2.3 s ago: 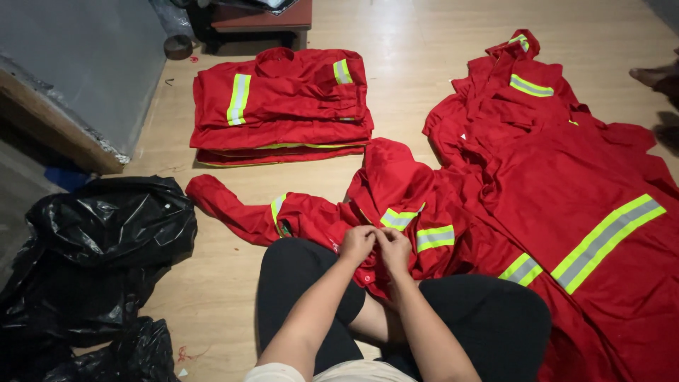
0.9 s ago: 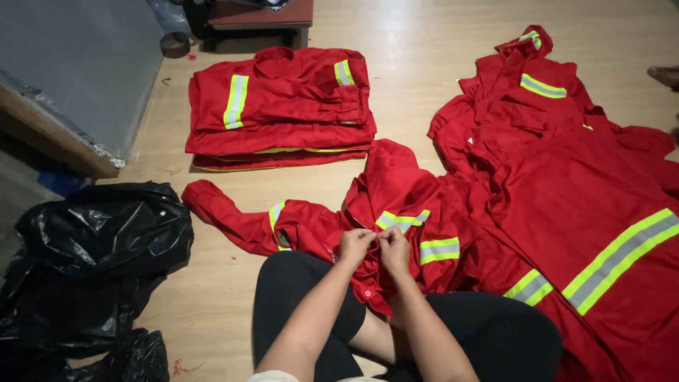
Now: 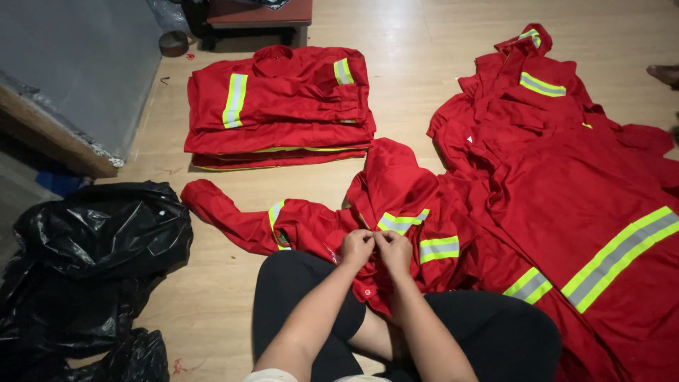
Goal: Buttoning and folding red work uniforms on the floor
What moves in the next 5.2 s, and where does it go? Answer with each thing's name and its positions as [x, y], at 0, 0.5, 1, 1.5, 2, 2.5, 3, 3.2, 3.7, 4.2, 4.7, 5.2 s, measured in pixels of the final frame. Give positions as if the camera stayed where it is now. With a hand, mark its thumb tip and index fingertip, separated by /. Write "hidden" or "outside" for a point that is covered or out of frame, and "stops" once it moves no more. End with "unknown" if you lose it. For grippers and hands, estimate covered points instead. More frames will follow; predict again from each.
red work uniform with reflective stripes: [379, 215] [379, 216] [380, 216] [379, 214] [379, 217] [382, 218] [393, 221] stops
left hand: [373, 237]/[374, 232] [379, 240]/[378, 237] [377, 240]/[376, 242] [386, 239]/[384, 235] [376, 233]/[356, 220] [388, 272]/[379, 251] [383, 269]/[389, 239] [361, 231]/[362, 224] [332, 214]/[335, 213] [348, 216]/[349, 215] [348, 218]/[347, 207] [359, 217]/[361, 217]
right hand: [373, 233]/[377, 235] [386, 233]/[385, 234] [381, 234]/[385, 231] [389, 231]/[394, 232] [372, 254]/[375, 253] [382, 258]/[382, 254] [476, 201]/[474, 199] [507, 208]/[514, 208] [522, 209]/[524, 216] [397, 219]/[395, 221] [467, 190]/[475, 181] [470, 199]/[504, 179]

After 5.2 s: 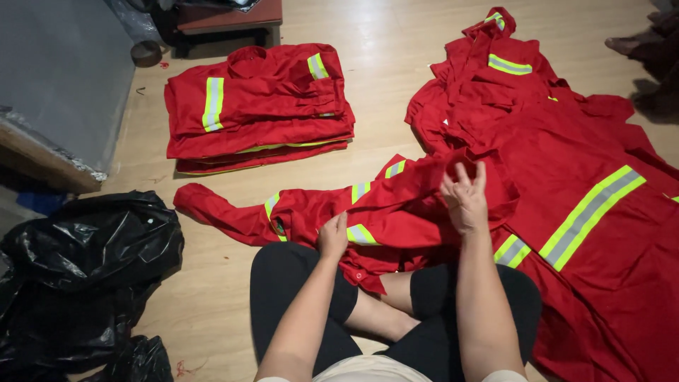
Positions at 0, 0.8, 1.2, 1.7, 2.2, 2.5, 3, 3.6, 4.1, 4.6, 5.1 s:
left hand: [344, 214]/[347, 213] [357, 218]/[352, 196] [365, 202]/[367, 203] [362, 222]/[352, 220] [367, 218]/[367, 222] [369, 225]/[362, 221] [370, 230]/[366, 222] [366, 223]/[365, 221] [356, 214]/[356, 217] [363, 220]/[366, 221] [367, 225]/[367, 222]
right hand: [450, 185]/[480, 162] [377, 233]/[376, 229] [373, 232]/[377, 231] [374, 238]/[379, 235] [371, 231]/[371, 230] [369, 228]/[370, 228] [370, 229]/[372, 230] [368, 228]/[369, 231] stops

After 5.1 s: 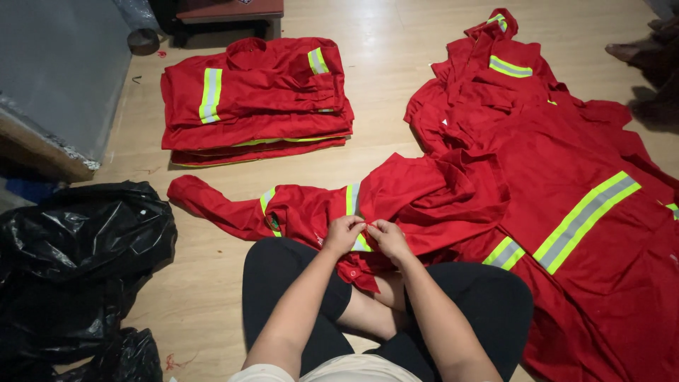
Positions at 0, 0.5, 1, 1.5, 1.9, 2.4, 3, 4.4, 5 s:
left hand: [365, 224]/[365, 220] [368, 232]/[367, 224] [372, 233]/[370, 225] [368, 230]/[370, 226] [366, 228]/[368, 226] [363, 229]/[367, 229] [360, 225]/[367, 223] [362, 254]/[362, 219] [366, 263]/[371, 230]
right hand: [366, 228]/[365, 232] [366, 229]/[368, 229] [373, 227]/[373, 233] [369, 231]/[371, 228] [368, 228]/[370, 228] [367, 228]/[367, 228] [367, 229]/[368, 231] [465, 200]/[461, 195] [400, 236]/[401, 224]

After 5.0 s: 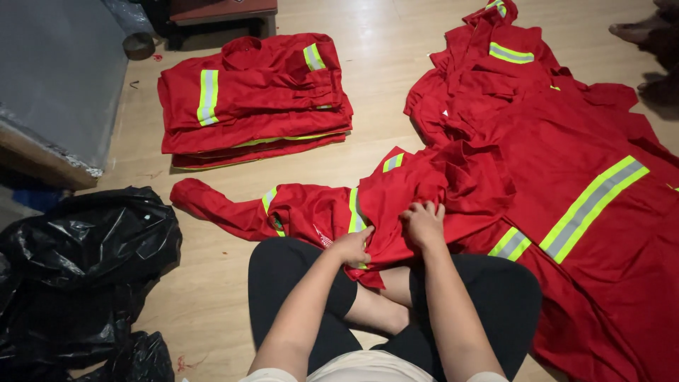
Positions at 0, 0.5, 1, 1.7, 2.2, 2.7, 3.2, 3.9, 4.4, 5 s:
left hand: [369, 260]/[373, 227] [370, 262]/[379, 230] [372, 250]/[366, 216] [372, 254]/[370, 223] [373, 253]/[371, 227] [373, 253]/[372, 230] [372, 254]/[371, 232] [376, 208]/[357, 218] [372, 221]/[375, 215] [381, 220]/[374, 216]
right hand: [403, 231]/[403, 220] [413, 201]/[426, 181] [438, 201]/[439, 198] [405, 205]/[406, 207] [437, 186]/[435, 189] [424, 189]/[423, 193] [387, 220]/[387, 221] [385, 238]/[390, 229] [387, 230]/[391, 229] [385, 216]/[385, 212]

